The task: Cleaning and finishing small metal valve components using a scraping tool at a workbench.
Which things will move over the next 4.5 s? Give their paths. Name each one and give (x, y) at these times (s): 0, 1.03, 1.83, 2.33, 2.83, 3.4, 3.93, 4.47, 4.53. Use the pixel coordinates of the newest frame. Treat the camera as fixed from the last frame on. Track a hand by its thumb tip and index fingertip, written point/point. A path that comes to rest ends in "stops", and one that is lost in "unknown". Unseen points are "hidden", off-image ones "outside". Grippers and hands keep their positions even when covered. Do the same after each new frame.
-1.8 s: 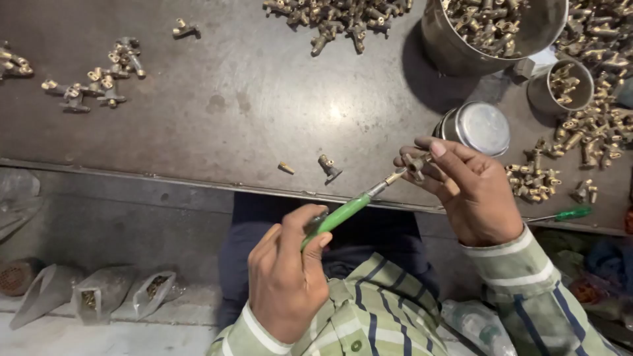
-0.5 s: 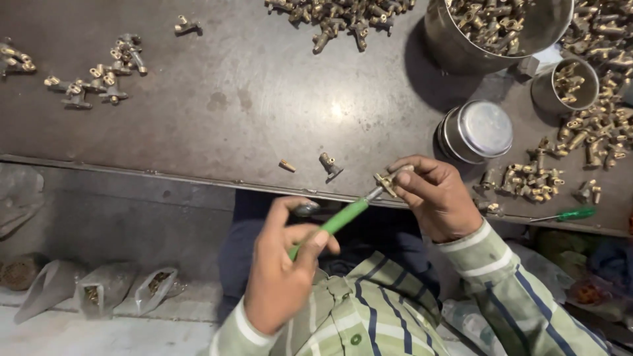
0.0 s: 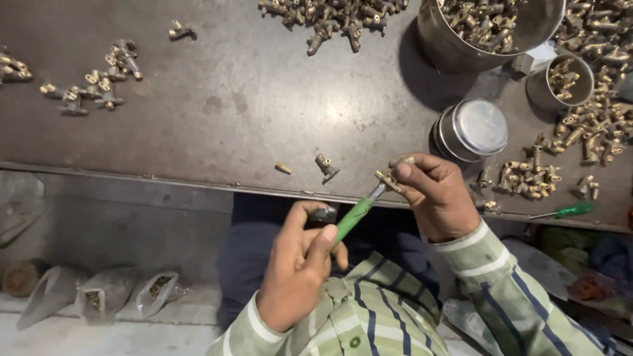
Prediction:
green-handled scraping tool: (350, 219) (327, 223) (266, 210) (294, 215) (276, 212) (278, 219) (311, 216) (312, 204) (312, 207)
small brass valve body: (393, 176) (387, 189) hidden hidden hidden hidden hidden hidden hidden
small brass valve body: (326, 168) (326, 168) (326, 168) (347, 165) (357, 153) (359, 154) (360, 155) (350, 172) (346, 177)
small brass pin: (283, 169) (283, 169) (283, 169) (283, 169) (283, 169) (332, 170) (355, 174) stops
left hand: (332, 232)/(328, 214) (318, 230)/(305, 199) (258, 226)/(233, 200) (285, 229)/(265, 203) (268, 227)/(247, 200) (271, 230)/(250, 203) (300, 225)/(286, 197) (302, 225)/(291, 198) (305, 226)/(298, 197)
right hand: (405, 170)/(396, 165) (394, 195)/(387, 179) (349, 166)/(344, 154) (355, 158)/(354, 156) (352, 150)/(360, 138) (336, 175)/(329, 167) (382, 163)/(371, 146) (362, 170)/(358, 161) (355, 178)/(352, 168)

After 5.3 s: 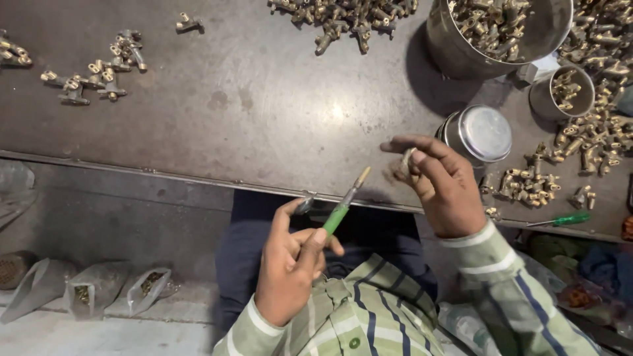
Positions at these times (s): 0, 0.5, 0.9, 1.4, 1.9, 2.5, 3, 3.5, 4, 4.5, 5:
green-handled scraping tool: (336, 217) (430, 239) (442, 267) (435, 254) (339, 210) (340, 210) (344, 212) (355, 219) (346, 221) (336, 224) (335, 201)
small brass valve body: (405, 165) hidden hidden hidden (432, 167) (393, 178) (392, 180) (398, 176) (410, 166) (394, 187) (378, 192)
small brass pin: (363, 176) (385, 165) (385, 198) (384, 175) (400, 165) hidden hidden hidden hidden hidden hidden
left hand: (321, 232)/(310, 202) (349, 245)/(338, 187) (357, 239)/(373, 182) (362, 242)/(366, 182) (319, 226)/(309, 201) (316, 226)/(315, 198) (323, 226)/(321, 205) (336, 228)/(335, 209) (340, 227)/(328, 200) (329, 228)/(320, 200) (326, 206)/(322, 167)
right hand: (416, 158)/(401, 143) (417, 204)/(400, 184) (413, 227)/(389, 201) (417, 211)/(387, 192) (438, 157)/(415, 150) (414, 169)/(391, 166) (411, 173)/(400, 172) (415, 173)/(402, 164) (440, 151)/(423, 147) (399, 190)/(390, 181) (453, 156)/(435, 157)

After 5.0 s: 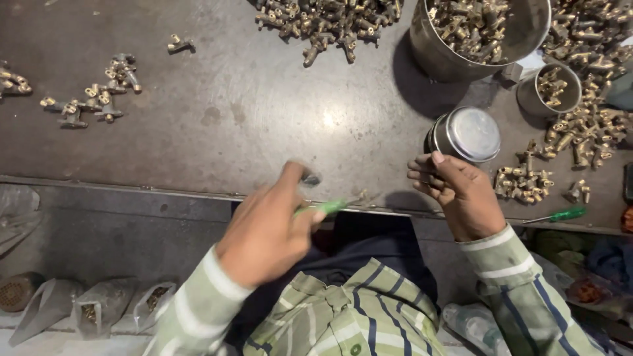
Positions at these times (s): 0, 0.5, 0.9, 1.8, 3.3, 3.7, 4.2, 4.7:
green-handled scraping tool: (321, 209) (347, 172) (288, 186) (324, 196) (333, 195) (332, 197) (332, 202) (308, 232)
large steel pot of valves: (480, 29) (480, 29) (496, 24) (486, 30) stops
small brass valve body: hidden hidden hidden hidden (377, 162) (396, 181) (386, 185) (360, 204)
left hand: (313, 215)/(308, 176) (340, 186)/(330, 151) (283, 198)/(268, 169) (299, 197)/(315, 163) (312, 194)/(301, 150) (310, 206)/(317, 170) (318, 213)/(307, 182) (304, 245)/(294, 209)
right hand: (438, 158)/(421, 161) (451, 140)/(457, 127) (469, 74)/(476, 73) (376, 131)/(377, 126) (381, 173)/(376, 157) (400, 194)/(395, 175) (393, 195)/(389, 178) (371, 211)/(360, 196)

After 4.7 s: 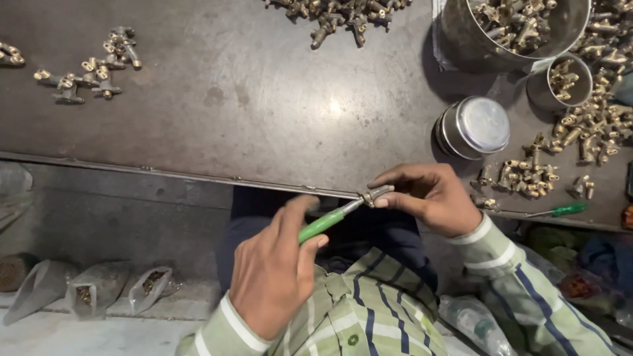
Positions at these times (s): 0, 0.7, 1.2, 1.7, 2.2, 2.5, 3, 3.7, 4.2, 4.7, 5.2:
green-handled scraping tool: (324, 222) (311, 220) (320, 239) (340, 226) (340, 224) (331, 222) (219, 181) (336, 178) (372, 165) stops
small brass valve body: (375, 195) (345, 190) (358, 202) (400, 161) (400, 182) (386, 175) (232, 126) (116, 35) stops
left hand: (320, 236)/(310, 198) (306, 229)/(294, 204) (318, 247)/(303, 220) (331, 231)/(325, 202) (337, 231)/(313, 191) (334, 229)/(310, 189) (214, 198)/(183, 166) (320, 194)/(322, 149) (364, 143)/(367, 96) outside outside
right hand: (384, 202)/(374, 186) (364, 184)/(356, 163) (381, 184)/(368, 162) (415, 153)/(399, 140) (412, 163)/(387, 156) (395, 165)/(379, 158) (380, 169)/(362, 170) (412, 169)/(400, 165) (456, 102)/(443, 101) outside outside

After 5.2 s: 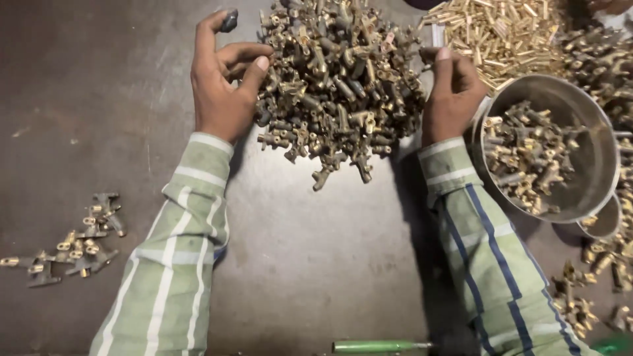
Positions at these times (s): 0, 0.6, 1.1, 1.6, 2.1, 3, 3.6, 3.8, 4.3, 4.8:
heap of brass valve bodies: (338, 84) (338, 84) (346, 86) (337, 99) (326, 194) (313, 255) (321, 243) stops
small brass valve body: hidden hidden hidden hidden (334, 102) (342, 116) (348, 114) (347, 129) (310, 133) (317, 136)
left hand: (263, 57)/(232, 11) outside outside outside (290, 99)/(272, 60) (275, 161)/(255, 112) (343, 119)/(340, 70) (352, 137)/(336, 78) (300, 171)/(299, 120) (315, 129)/(297, 93)
right hand: (444, 52)/(430, 52) outside/(435, 1) outside (397, 1)/outside (369, 119)/(354, 109) (368, 182)/(358, 166) (407, 148)/(401, 141) (419, 150)/(411, 143) (379, 99)/(386, 89) (366, 102)/(364, 97)

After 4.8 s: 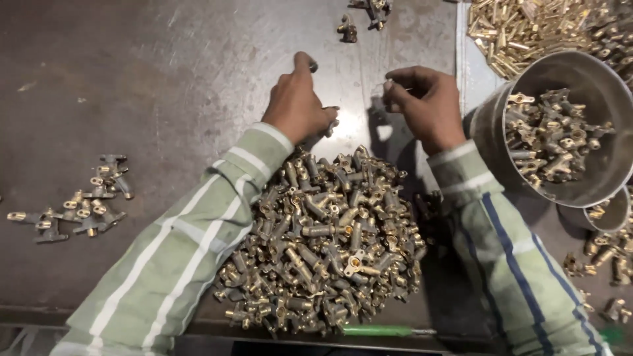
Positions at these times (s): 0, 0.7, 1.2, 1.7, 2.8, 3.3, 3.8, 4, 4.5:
small brass valve body: (330, 121) (335, 124) (351, 132) hidden hidden hidden hidden hidden hidden
small brass pin: (388, 86) (373, 178) (394, 211) hidden hidden hidden hidden hidden hidden
small brass valve body: (347, 30) (347, 30) (347, 30) (347, 30) (354, 6) (336, 38) hidden hidden hidden
handful of brass valve bodies: (374, 12) (374, 12) (374, 12) (374, 12) (374, 12) outside (364, 129) (290, 264) hidden
left hand: (330, 113)/(312, 68) (324, 125)/(310, 67) (338, 131)/(326, 73) (284, 251)/(267, 195) (350, 6)/outside (327, 18)/outside (258, 169)/(229, 113) (249, 248)/(214, 194) (239, 252)/(202, 197)
right hand: (390, 87)/(388, 81) (388, 181)/(384, 168) (410, 218)/(411, 199) (398, 262)/(399, 254) (390, 6)/outside (372, 24)/outside (357, 155)/(351, 109) (313, 280)/(285, 231) (338, 110)/(332, 103)

